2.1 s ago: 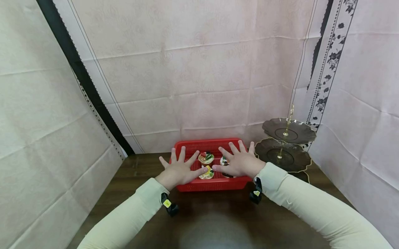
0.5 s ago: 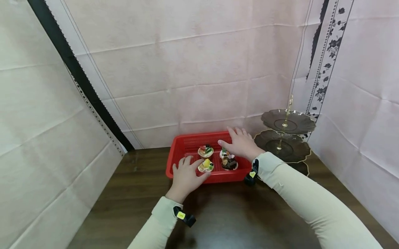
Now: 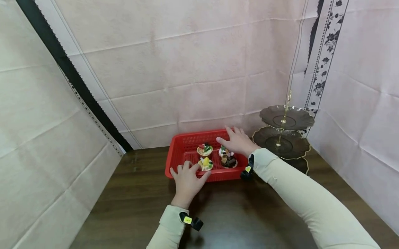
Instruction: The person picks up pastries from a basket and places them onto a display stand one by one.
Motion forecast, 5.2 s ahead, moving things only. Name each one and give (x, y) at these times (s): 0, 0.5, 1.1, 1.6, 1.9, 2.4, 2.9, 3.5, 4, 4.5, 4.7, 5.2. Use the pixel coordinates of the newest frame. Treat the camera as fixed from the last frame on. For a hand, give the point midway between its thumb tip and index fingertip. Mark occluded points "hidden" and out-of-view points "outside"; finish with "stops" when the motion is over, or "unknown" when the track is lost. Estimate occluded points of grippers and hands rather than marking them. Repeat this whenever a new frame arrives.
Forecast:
white-frosted fruit cupcake: (224, 151) (224, 151) (224, 151) (224, 151) (224, 150) (224, 150) (223, 146) (218, 139) (227, 131) (237, 124) (243, 123) (272, 120)

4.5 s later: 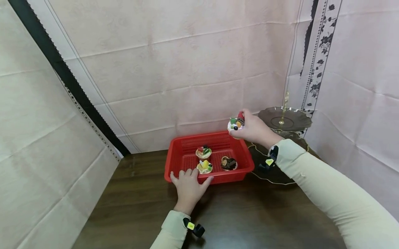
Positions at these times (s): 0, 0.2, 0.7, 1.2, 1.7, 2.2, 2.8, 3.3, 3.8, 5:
white-frosted fruit cupcake: (236, 125) (242, 124) (271, 120) (297, 118) (302, 112) (299, 111) (295, 111) (294, 110) (293, 110) hidden
right hand: (233, 122) (240, 117) (265, 117) (292, 113) (299, 106) (296, 106) (292, 103) (291, 103) (291, 104) (279, 90)

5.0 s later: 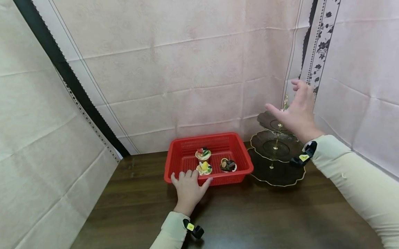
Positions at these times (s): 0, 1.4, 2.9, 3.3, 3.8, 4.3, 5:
cream cupcake with red and green toppings: (203, 154) (203, 154) (203, 154) (201, 153) (201, 153) (203, 150) (210, 141)
right hand: (278, 93) (216, 127) (202, 148) (200, 153) (202, 156) (203, 152) (209, 142)

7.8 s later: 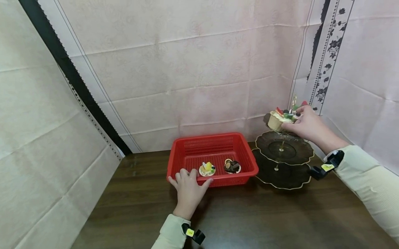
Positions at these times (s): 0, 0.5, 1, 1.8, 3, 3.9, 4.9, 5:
chocolate-topped cake: (232, 166) (232, 166) (232, 166) (232, 166) (230, 163) (230, 156) (264, 153) (269, 154)
right hand: (288, 118) (284, 120) (261, 136) (230, 154) (227, 168) (229, 159) (262, 150) (268, 151)

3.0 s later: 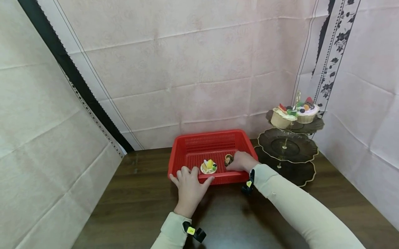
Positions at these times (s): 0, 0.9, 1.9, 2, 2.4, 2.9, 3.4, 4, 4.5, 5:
chocolate-topped cake: (231, 161) (231, 155) (267, 151) (271, 153) (290, 154) (302, 148) (302, 146) (300, 144) stops
right hand: (229, 166) (230, 157) (265, 149) (270, 150) (287, 152) (300, 147) (299, 142) (297, 140) (295, 134) (294, 131)

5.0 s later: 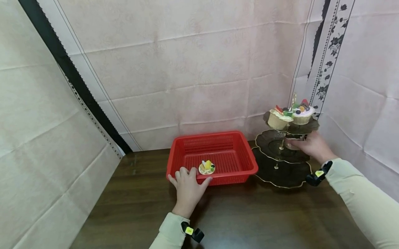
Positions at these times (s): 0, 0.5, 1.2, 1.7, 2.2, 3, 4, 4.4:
right hand: (290, 132) (292, 135) (308, 144) (283, 150) (249, 149) (214, 155) (204, 168) (205, 168)

